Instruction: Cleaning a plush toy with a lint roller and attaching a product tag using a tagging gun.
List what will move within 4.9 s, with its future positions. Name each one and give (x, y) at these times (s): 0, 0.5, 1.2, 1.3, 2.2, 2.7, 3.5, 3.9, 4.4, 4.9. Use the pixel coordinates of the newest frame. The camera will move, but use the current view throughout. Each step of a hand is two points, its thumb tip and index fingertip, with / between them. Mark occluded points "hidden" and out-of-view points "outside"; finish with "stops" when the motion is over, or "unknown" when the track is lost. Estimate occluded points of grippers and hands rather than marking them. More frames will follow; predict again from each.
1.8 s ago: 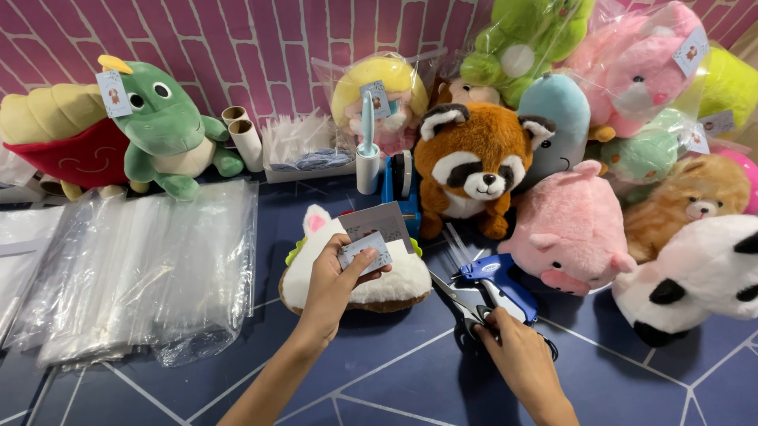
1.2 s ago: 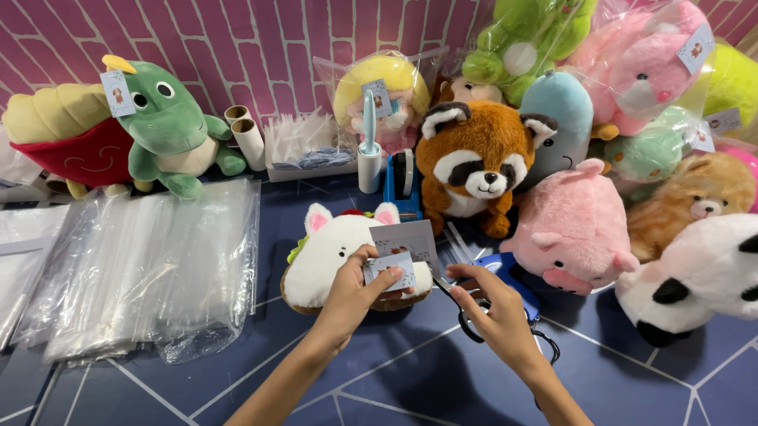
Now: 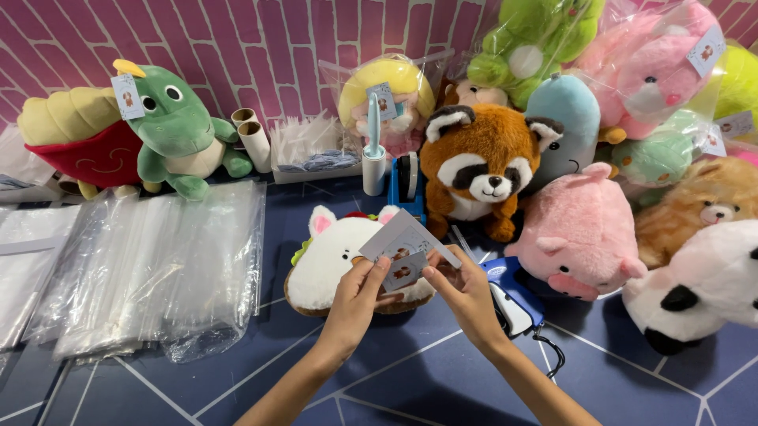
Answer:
blue tagging gun: (514, 293) (514, 293) (514, 293) (514, 293) (514, 293) (514, 293) (499, 278) (489, 262) (445, 312) (427, 347)
small product tag: (405, 271) (405, 275) (382, 275) (380, 273) (387, 301) (387, 296) (370, 300) (357, 293) (359, 296) (375, 303)
tag card with paper strip: (400, 240) (285, 220) (261, 249) stops
left hand: (385, 259)/(395, 280) (292, 239)/(252, 213) (267, 268)/(244, 252) (265, 269)/(243, 253) (386, 299)/(380, 278) (389, 289)/(390, 285) (371, 291)/(364, 290) (354, 284)/(357, 284) (350, 283)/(359, 279) (369, 295)/(370, 291)
right hand: (426, 267)/(429, 273) (423, 265)/(423, 262) (399, 264)/(399, 260) (397, 262)/(397, 256) (397, 287)/(395, 282) (476, 270)/(472, 271) (484, 300)/(525, 289) (489, 273)/(476, 256) (445, 316)/(428, 318) (409, 342)/(411, 322)

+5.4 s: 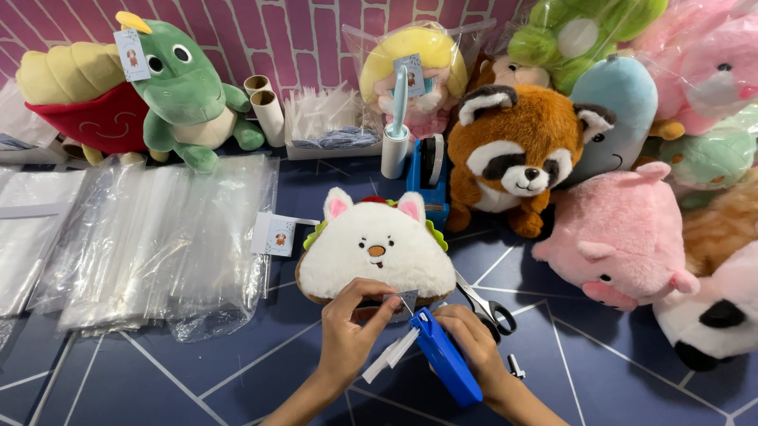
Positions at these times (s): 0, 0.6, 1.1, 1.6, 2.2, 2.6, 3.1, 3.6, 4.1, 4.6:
blue tagging gun: (444, 355) (443, 354) (455, 342) (483, 270) (479, 267) (457, 276) (455, 283) (465, 289) (472, 284) (478, 274)
small product tag: (404, 302) (403, 298) (414, 283) (423, 197) (419, 199) (418, 203) (414, 208) (418, 211) stops
left hand: (398, 300)/(395, 295) (397, 298)/(396, 295) (406, 281)/(405, 279) (422, 199)/(415, 194) (416, 202)/(412, 194) (411, 202)/(408, 198) (407, 204)/(405, 202) (407, 211)/(407, 203) (408, 211)/(407, 207) (397, 213)/(406, 207)
right hand: (425, 349)/(430, 324) (422, 352)/(430, 321) (431, 326)/(434, 304) (442, 251)/(444, 241) (434, 254)/(438, 245) (424, 269)/(441, 240) (425, 273)/(440, 243) (424, 274)/(436, 256) (430, 268)/(438, 272) (430, 261)/(429, 268)

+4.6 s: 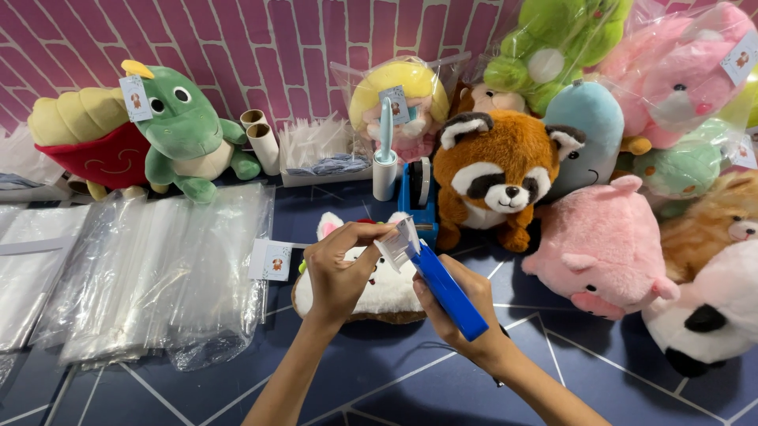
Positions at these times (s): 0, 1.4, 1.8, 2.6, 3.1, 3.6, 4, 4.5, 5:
blue tagging gun: (448, 290) (436, 239) (459, 251) (459, 272) (464, 274) (469, 277) (464, 322) (426, 331) (420, 322)
small product tag: (405, 232) hidden hidden (435, 229) (442, 230) (452, 231) (419, 281) (418, 287) (411, 278)
left hand: (383, 236)/(391, 229) (333, 230)/(326, 235) (340, 262)/(337, 258) (386, 292)/(369, 255) (396, 297)/(393, 252) (379, 280)/(375, 274) (377, 275)/(379, 271) (381, 275)/(377, 271) (377, 268)/(373, 264)
right hand: (416, 279)/(416, 286) (410, 263)/(425, 246) (426, 255)/(443, 244) (432, 274)/(444, 265) (436, 273)/(447, 267) (438, 271)/(447, 266) (433, 319)/(432, 306) (426, 317)/(428, 304) (416, 313)/(422, 298)

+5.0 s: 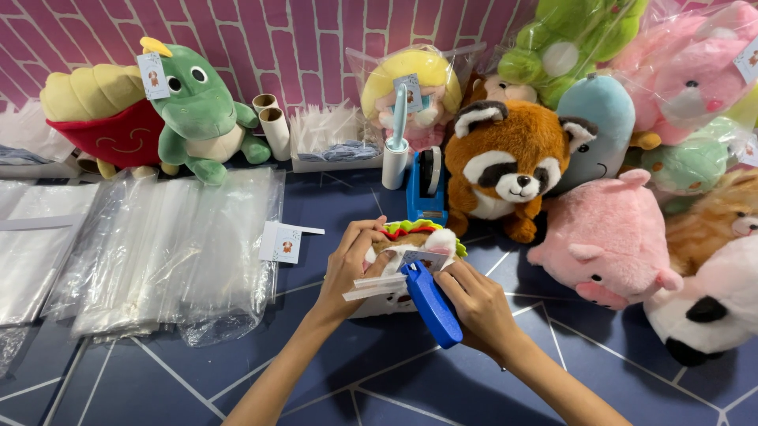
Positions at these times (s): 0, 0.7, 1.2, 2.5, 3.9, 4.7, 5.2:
left hand: (392, 249)/(387, 246) (402, 258)/(394, 257) (398, 245)/(398, 254) (397, 257)/(391, 249) (400, 256)/(400, 249) stops
right hand: (428, 295)/(435, 280) (436, 276)/(435, 277) (437, 270)/(435, 273) (428, 268)/(435, 275) (422, 270)/(436, 279) (423, 277)/(441, 277) (422, 278)/(440, 277)

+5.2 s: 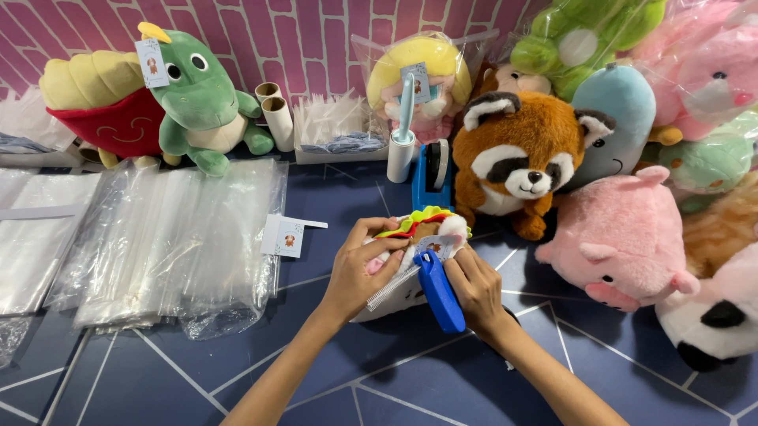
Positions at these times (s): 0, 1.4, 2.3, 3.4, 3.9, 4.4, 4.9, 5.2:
white sandwich plush toy: (406, 260) (406, 260) (403, 255) (406, 243) stops
blue tagging gun: (439, 290) (438, 290) (467, 299) (498, 307) (507, 301) (508, 298) (511, 296) (513, 291)
small product tag: (436, 246) (436, 245) (451, 250) (454, 292) (422, 276) (416, 269) (424, 292) (433, 299)
left hand: (403, 254)/(409, 241) (401, 256)/(409, 247) (387, 238)/(390, 227) (476, 312)/(469, 268) (428, 268)/(436, 265) (427, 257)/(433, 254) (437, 276)/(429, 276) (447, 300)/(449, 287)
right hand: (427, 276)/(445, 275) (427, 273)/(444, 272) (443, 286)/(459, 279) (487, 307)/(465, 317) (496, 296)/(477, 311) (497, 293)/(477, 310) (503, 289)/(484, 307) (508, 279)/(483, 299)

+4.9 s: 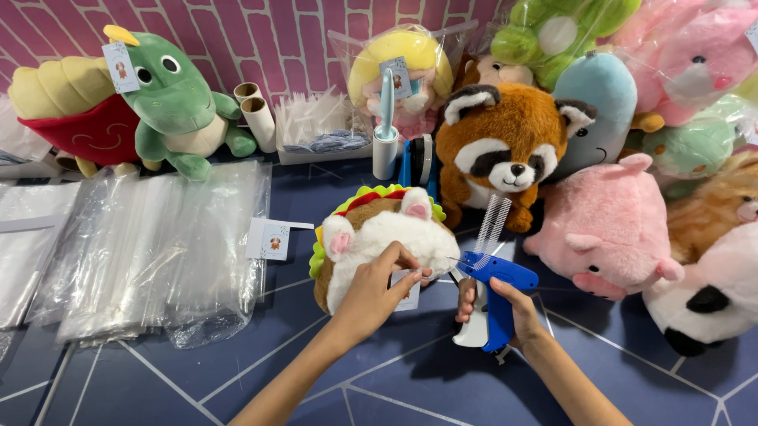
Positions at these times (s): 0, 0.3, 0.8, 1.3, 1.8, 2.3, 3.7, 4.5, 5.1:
blue tagging gun: (496, 289) (500, 283) (504, 282) (488, 297) (486, 296) (519, 275) (514, 275) (490, 313) (488, 313)
small product tag: (406, 290) (415, 296) (431, 308) (431, 308) (431, 308) (431, 308) (437, 318) (439, 272) (444, 273)
left hand: (422, 272)/(414, 272) (433, 296)/(435, 283) (426, 280)/(439, 270) (444, 290)/(449, 276) (428, 275)/(428, 275) (391, 247)/(394, 250) (432, 309)/(438, 288) (430, 278)/(420, 261) (436, 283)/(436, 273)
right hand: (488, 282)/(470, 301) (494, 272)/(471, 293) (498, 271)/(475, 290) (480, 291)/(460, 312) (476, 291)/(460, 309) (520, 261)/(492, 279) (507, 264)/(485, 276) (467, 315)/(453, 299) (466, 316)/(449, 305)

